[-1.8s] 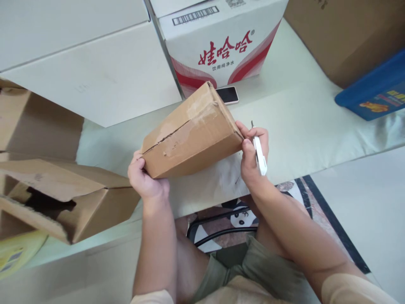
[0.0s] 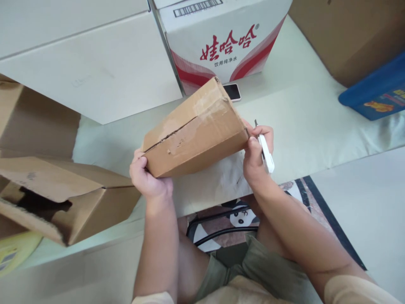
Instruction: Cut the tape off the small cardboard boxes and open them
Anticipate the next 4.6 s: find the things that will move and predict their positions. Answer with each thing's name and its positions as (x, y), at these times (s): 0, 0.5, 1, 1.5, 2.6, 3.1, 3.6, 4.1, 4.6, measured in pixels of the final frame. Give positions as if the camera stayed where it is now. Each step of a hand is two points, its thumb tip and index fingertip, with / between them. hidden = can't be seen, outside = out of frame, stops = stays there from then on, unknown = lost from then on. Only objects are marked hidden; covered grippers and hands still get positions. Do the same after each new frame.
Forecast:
small brown cardboard box: (195, 131) (196, 131) (196, 131) (196, 131) hidden (196, 146) (194, 143) stops
white utility knife: (266, 151) (267, 151) (267, 150) (267, 150) hidden (268, 152) (252, 150) stops

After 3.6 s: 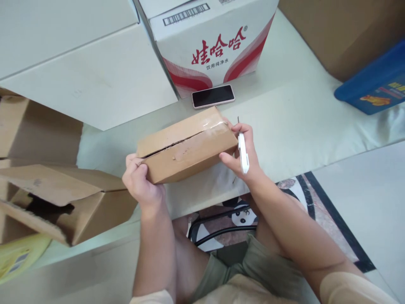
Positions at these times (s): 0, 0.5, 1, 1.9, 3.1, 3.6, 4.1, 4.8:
small brown cardboard box: (187, 146) (188, 146) (189, 143) (188, 140) (187, 125) (188, 138) (172, 144) (178, 137)
white utility knife: (243, 151) (245, 148) (244, 148) (257, 142) (246, 157) (246, 154) (223, 167) (228, 156)
left hand: (141, 161)/(142, 176) (148, 164)/(147, 175) (174, 168)/(154, 149) (185, 167)/(166, 151) (153, 153)/(171, 146) (175, 147)/(182, 146) (133, 166)/(147, 138) (173, 166)/(171, 148)
right hand: (216, 155)/(231, 133) (221, 144)/(232, 135) (221, 150)/(234, 136) (234, 144)/(243, 132) (223, 153)/(232, 140) (223, 151)/(231, 142) (201, 177)/(209, 155) (208, 151)/(214, 148)

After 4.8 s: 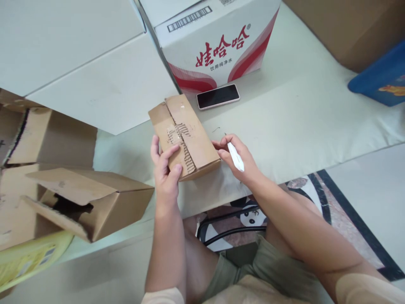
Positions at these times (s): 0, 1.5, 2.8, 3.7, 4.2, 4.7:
white utility knife: (235, 155) (229, 166) stops
left hand: (181, 166)/(178, 148) (203, 173)/(193, 155) (202, 172)/(188, 154) stops
right hand: (215, 150)/(220, 148) (208, 170)/(214, 151) stops

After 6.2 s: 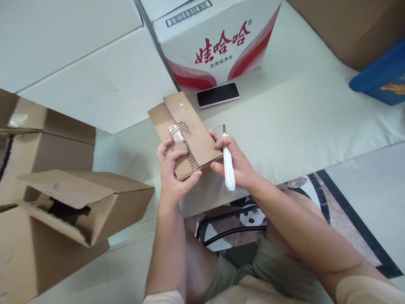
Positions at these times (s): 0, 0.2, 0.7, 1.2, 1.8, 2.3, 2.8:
left hand: (201, 172)/(186, 154) (202, 172)/(186, 154) (201, 172)/(186, 154) (202, 172)/(186, 154) (202, 172)/(185, 155) (200, 174)/(185, 155) (194, 174)/(174, 141)

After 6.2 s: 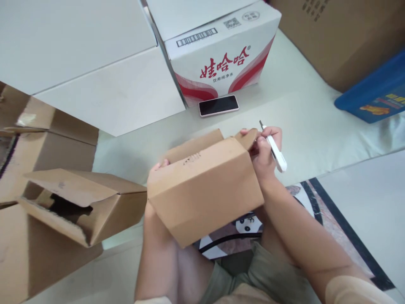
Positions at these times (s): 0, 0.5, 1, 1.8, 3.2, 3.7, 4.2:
small brown cardboard box: (205, 184) (196, 166) (197, 163) (196, 165) (185, 161) (184, 162) (189, 168)
white utility knife: (275, 151) (252, 153) (256, 150) (255, 149) (257, 153) (254, 155) (253, 153)
right hand: (257, 133)/(263, 138) (233, 146)/(241, 144) (238, 143)/(243, 143) (237, 143)/(242, 144) (237, 147)/(242, 143) (235, 147)/(239, 144) (234, 145)/(240, 145)

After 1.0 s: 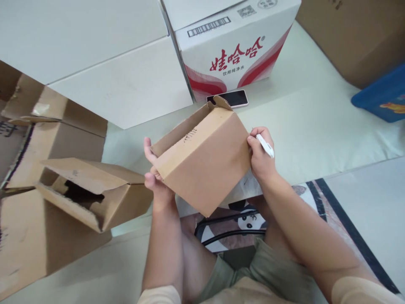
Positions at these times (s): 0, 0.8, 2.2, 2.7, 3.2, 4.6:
small brown cardboard box: (203, 157) (203, 159) (192, 155) (191, 156) (196, 161) (194, 161)

